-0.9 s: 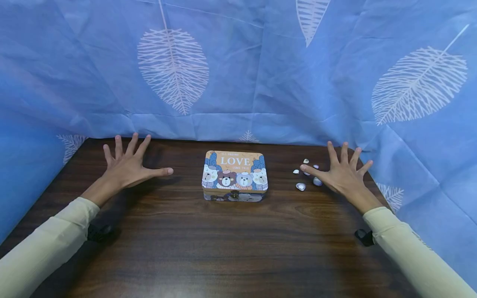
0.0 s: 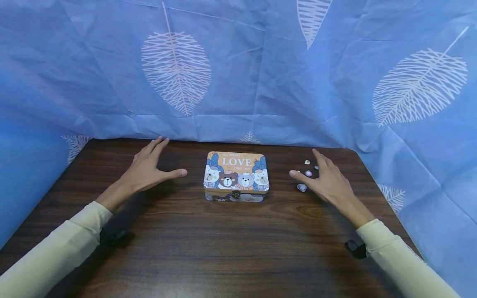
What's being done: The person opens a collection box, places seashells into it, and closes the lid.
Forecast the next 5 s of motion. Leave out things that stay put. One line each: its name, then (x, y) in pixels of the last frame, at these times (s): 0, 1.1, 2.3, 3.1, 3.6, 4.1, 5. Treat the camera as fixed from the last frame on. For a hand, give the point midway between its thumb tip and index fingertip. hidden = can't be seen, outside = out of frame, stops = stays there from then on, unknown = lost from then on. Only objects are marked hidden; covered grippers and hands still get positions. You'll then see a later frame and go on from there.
left hand: (182, 153) (209, 169) (228, 182) stops
right hand: (309, 159) (279, 181) (258, 204) (246, 204) (246, 206) (251, 205) (247, 203)

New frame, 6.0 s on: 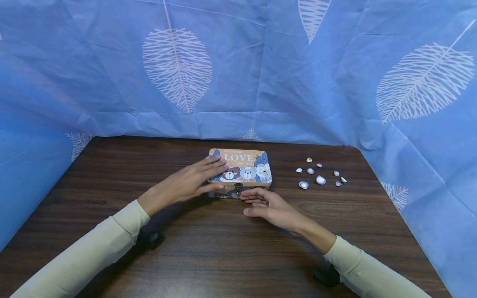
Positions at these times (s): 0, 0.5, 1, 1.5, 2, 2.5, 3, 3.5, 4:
left hand: (230, 177) (230, 171) (229, 162) (228, 159) (222, 153) (217, 147) (215, 137) stops
right hand: (248, 200) (251, 202) (276, 176) (278, 162) (277, 158) (279, 153) (279, 141) (277, 135) (276, 134)

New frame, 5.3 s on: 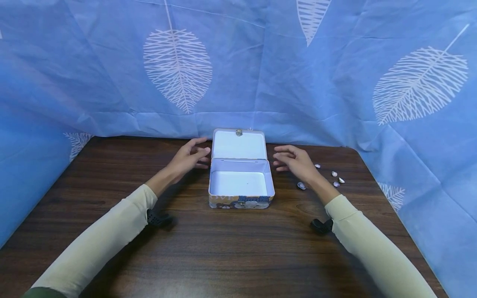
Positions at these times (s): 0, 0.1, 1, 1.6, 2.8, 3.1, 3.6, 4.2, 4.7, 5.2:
small white seashell: (341, 180) (341, 180) (341, 180) (341, 180) (341, 180) (341, 180) (341, 180) (340, 176) (337, 167) (315, 161)
left hand: (213, 143) (213, 144) (215, 161) (219, 169) stops
right hand: (280, 151) (284, 152) (309, 159) (329, 162) (345, 172) (349, 177) (346, 179) (346, 177) (343, 167) (322, 161)

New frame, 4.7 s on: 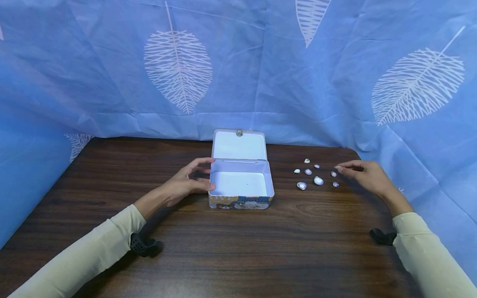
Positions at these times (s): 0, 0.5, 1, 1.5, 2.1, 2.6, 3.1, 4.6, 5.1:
small white seashell: (336, 167) (314, 161) (296, 159) (280, 159) (259, 158) (247, 164) (245, 189) stops
right hand: (342, 168) (321, 161) (303, 160) (286, 159) (264, 160) (253, 164) (261, 164) (319, 169) (336, 176)

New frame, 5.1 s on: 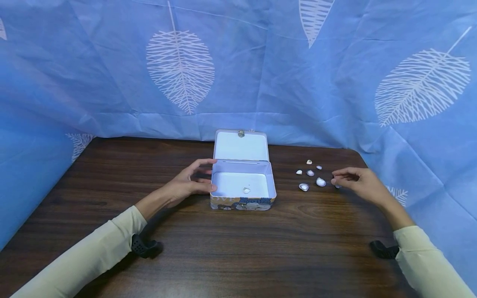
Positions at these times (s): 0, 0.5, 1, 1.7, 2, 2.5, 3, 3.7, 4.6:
small purple seashell: (338, 187) (338, 186) (338, 185) (334, 179) (324, 173) (302, 168) (287, 166) (267, 163) hidden
right hand: (338, 177) (342, 185) (341, 186) (337, 180) (327, 174) (305, 168) (290, 167) (271, 165) (257, 172)

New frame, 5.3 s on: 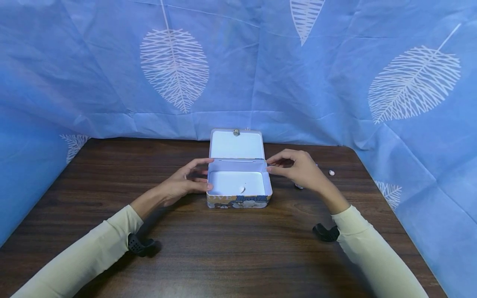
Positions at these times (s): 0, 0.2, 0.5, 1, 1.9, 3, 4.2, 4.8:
large purple and white seashell: (299, 186) (299, 186) (299, 186) (299, 186) (299, 184) (282, 171) (249, 166) (244, 182)
right hand: (273, 166) (280, 168) (290, 171) (305, 180) (305, 187) (288, 173) (254, 168) (251, 171)

